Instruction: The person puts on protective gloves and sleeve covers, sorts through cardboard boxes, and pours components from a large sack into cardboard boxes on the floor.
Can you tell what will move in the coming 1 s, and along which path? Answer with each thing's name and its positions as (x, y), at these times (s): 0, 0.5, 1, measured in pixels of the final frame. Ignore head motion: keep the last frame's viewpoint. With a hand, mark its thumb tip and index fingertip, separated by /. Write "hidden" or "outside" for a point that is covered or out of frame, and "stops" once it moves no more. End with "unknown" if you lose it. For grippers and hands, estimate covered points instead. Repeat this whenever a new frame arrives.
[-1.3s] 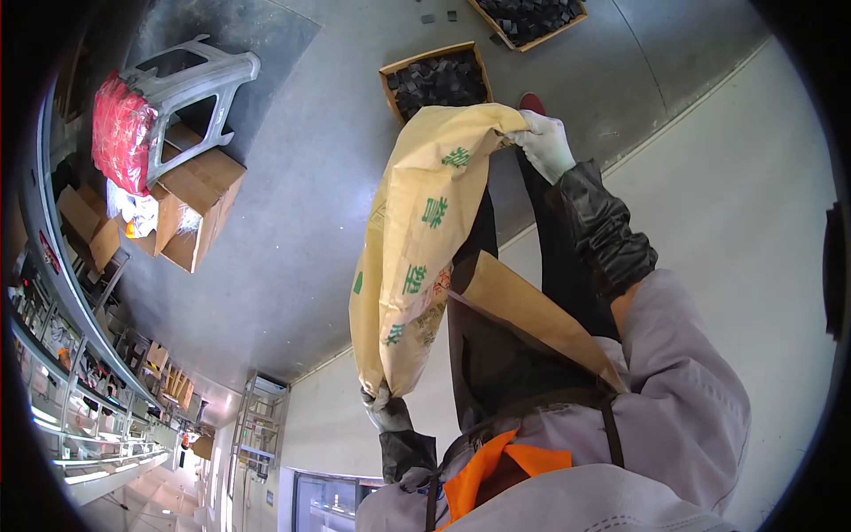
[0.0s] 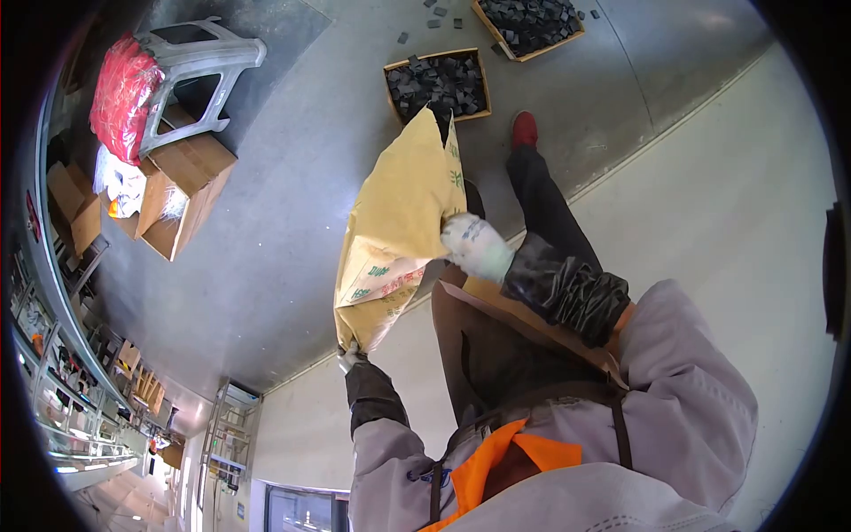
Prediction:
large yellow sack with green print: (399, 226) (435, 232) (673, 184)
left hand: (353, 339)/(339, 335) (350, 316)/(334, 311) (499, 190)/(478, 174)
right hand: (444, 255)/(449, 245) (517, 341)/(519, 336) (721, 318)/(725, 312)

